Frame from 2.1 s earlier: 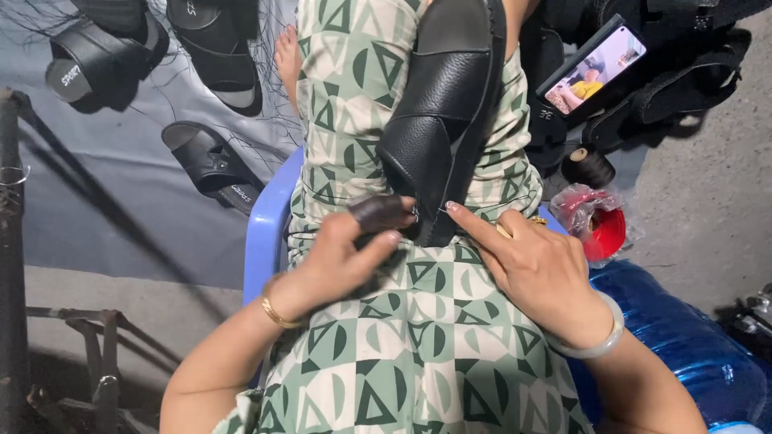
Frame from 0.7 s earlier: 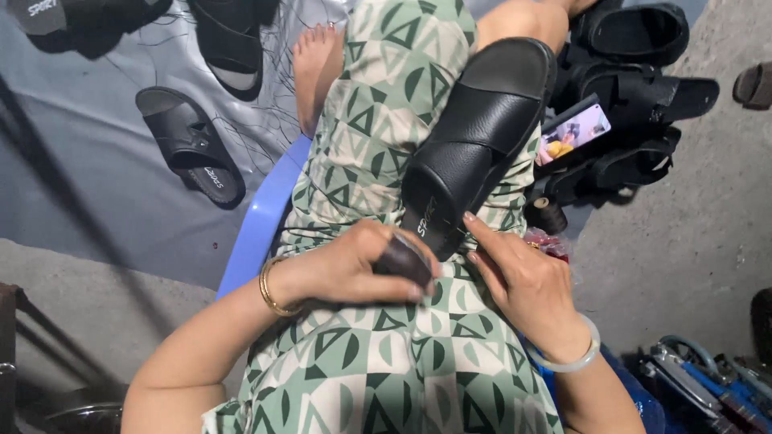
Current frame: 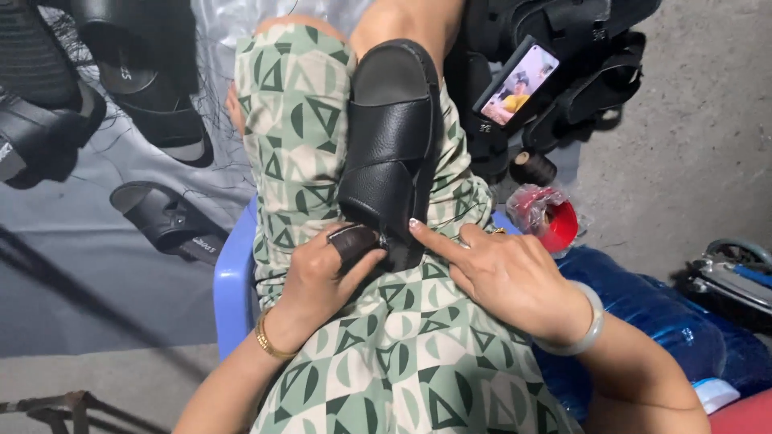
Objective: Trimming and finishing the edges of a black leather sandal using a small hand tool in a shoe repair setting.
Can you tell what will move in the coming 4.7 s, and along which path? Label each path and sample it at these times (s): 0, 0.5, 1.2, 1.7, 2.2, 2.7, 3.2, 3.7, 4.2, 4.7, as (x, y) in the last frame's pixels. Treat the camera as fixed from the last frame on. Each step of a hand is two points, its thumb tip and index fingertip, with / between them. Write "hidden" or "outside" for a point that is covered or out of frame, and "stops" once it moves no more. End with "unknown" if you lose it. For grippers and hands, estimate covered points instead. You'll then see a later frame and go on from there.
small stitching awl: hidden hidden (458, 286) (448, 242) (471, 235) (495, 226) (476, 236) (457, 246) stops
left hand: (379, 251)/(372, 241) (384, 222)/(340, 256) (351, 239)/(334, 253) (349, 233)/(331, 249) (244, 206)/(268, 208) (211, 154)/(219, 187) (386, 251)/(359, 234) (387, 245)/(362, 239) (383, 245)/(366, 233) (386, 265)/(374, 246)
right hand: (459, 263)/(417, 227) (505, 251)/(461, 233) (422, 286)/(432, 293) (435, 244)/(439, 245) unknown

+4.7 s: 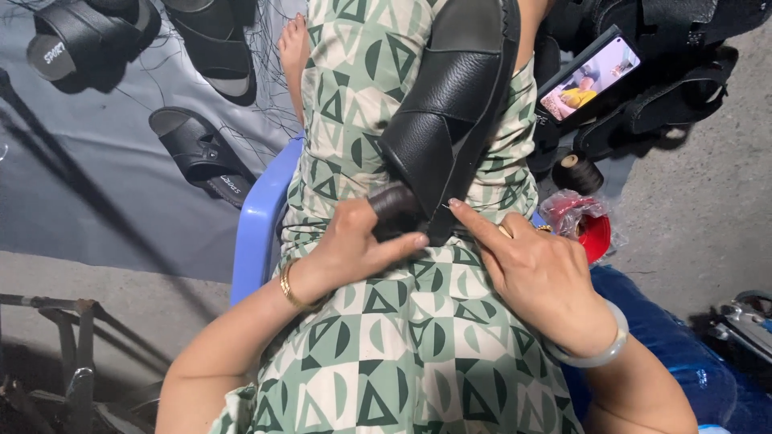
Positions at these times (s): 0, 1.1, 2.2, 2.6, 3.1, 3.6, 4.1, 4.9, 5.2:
small stitching awl: (502, 230) hidden hidden hidden hidden (460, 212) (606, 242) (548, 233) (595, 265)
left hand: (423, 237)/(413, 216) (448, 239)/(434, 219) (406, 215)/(408, 213) (400, 211)/(399, 205) (356, 189)/(335, 203) (300, 140)/(326, 145) (257, 126)/(281, 120) (264, 126)/(286, 121) (264, 123)/(285, 117)
right hand: (484, 245)/(454, 211) (485, 212)/(474, 210) (460, 221)/(450, 184) (482, 225)/(465, 195) (529, 226)/(523, 232) (481, 213)/(484, 218) (575, 218)/(581, 214) (516, 220)/(518, 222) (590, 236)/(581, 253)

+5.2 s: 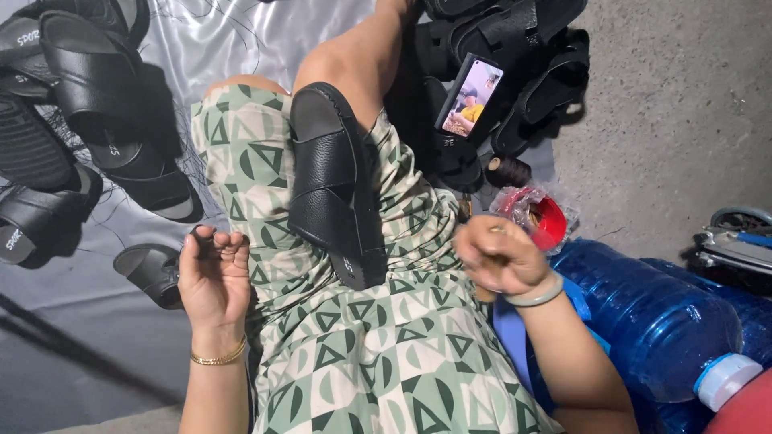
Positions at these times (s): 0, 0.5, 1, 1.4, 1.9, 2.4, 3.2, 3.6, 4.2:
small stitching awl: (495, 256) (445, 245) (684, 189) (460, 247) (453, 239) (399, 249) hidden hidden hidden
left hand: (190, 238)/(207, 227) (190, 238)/(208, 226) (192, 236)/(207, 232) (161, 208)/(179, 209) (97, 114)/(121, 130) (329, 281)/(332, 258) (364, 284)/(354, 266) (364, 284)/(356, 268) (331, 326)/(331, 315)
right hand: (479, 233)/(481, 249) (416, 258)/(416, 231) (650, 193)/(667, 193) (429, 253)/(436, 251) (429, 234)/(446, 243) (402, 262)/(375, 247) (393, 253)/(371, 252) (386, 255)/(374, 251) (379, 267)/(353, 248)

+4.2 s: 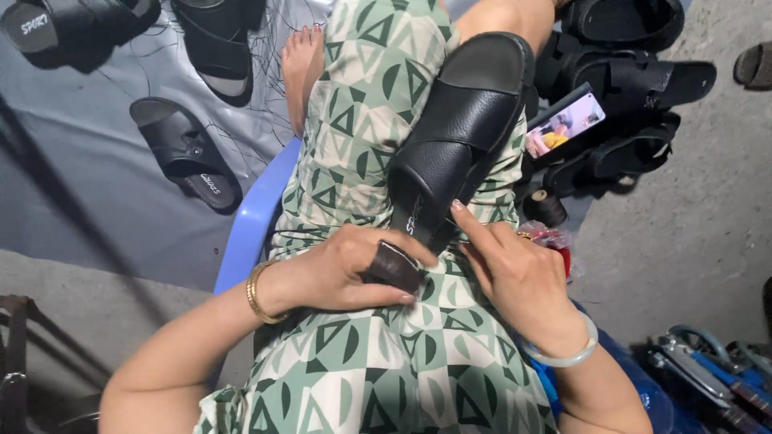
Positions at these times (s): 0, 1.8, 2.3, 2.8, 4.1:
black leather cross-strap sandal: (461, 140) (439, 141) stops
small stitching awl: hidden (673, 269) (602, 257) (520, 244) (519, 137)
left hand: (419, 281)/(419, 270) (337, 174)/(323, 175) (356, 199)/(348, 178) (304, 119)/(323, 147) (358, 208)/(348, 184)
right hand: (470, 244)/(457, 214) (628, 241)/(629, 239) (483, 241)/(481, 230) (488, 232)/(505, 245) (496, 126)/(519, 83)

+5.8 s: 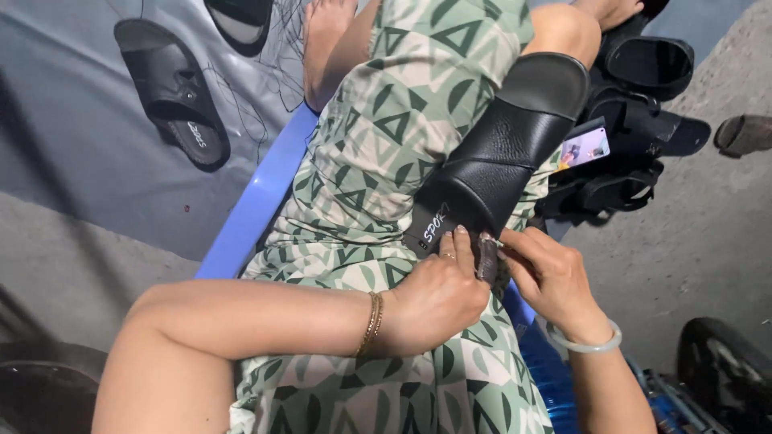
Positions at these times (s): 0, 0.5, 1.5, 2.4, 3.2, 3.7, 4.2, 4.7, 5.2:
black leather cross-strap sandal: (502, 154) (505, 152) (503, 151) (513, 156) (516, 165) (518, 181) stops
small stitching awl: (497, 244) hidden hidden hidden hidden hidden (611, 297) (566, 281) (507, 259)
left hand: (473, 287)/(470, 252) (476, 283)/(474, 245) (471, 277)/(468, 250) (452, 236)/(439, 235) (449, 225)/(416, 227) (370, 197)/(391, 185) (321, 94)/(337, 108) (311, 58)/(317, 71) outside
right hand: (506, 248)/(490, 237) (507, 247)/(491, 239) (499, 240)/(491, 234) (499, 257)/(498, 221) (566, 304)/(556, 288) (512, 260)/(505, 253) (599, 285)/(604, 280) (524, 284)/(530, 262) (502, 251)/(517, 275)

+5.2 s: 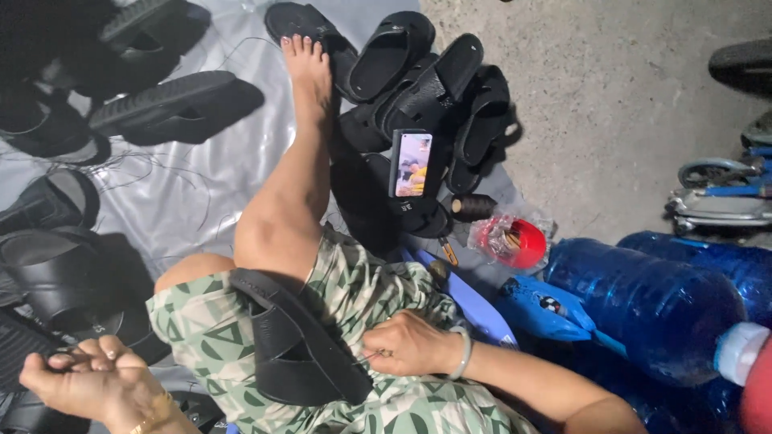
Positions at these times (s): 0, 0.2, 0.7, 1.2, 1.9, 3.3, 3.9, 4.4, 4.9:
black leather cross-strap sandal: (293, 342) (293, 342) (293, 342) (293, 342) (293, 342) (293, 342) (268, 355) (274, 345) (275, 341)
small stitching awl: (376, 353) (372, 348) (373, 346) (346, 429) outside hidden (373, 379) (366, 378) (363, 378)
left hand: (37, 365)/(68, 370) (88, 295)/(106, 301) (311, 63)/(308, 51) (304, 67)/(297, 46) outside outside (293, 423)/(293, 433) (286, 432)/outside (290, 432)/(295, 428)
right hand: (369, 350)/(394, 354) (360, 350)/(387, 352) (356, 356)/(375, 357) outside outside (383, 387)/(354, 371) (378, 380)/(329, 388) (365, 399)/(328, 378) (368, 384)/(322, 382)

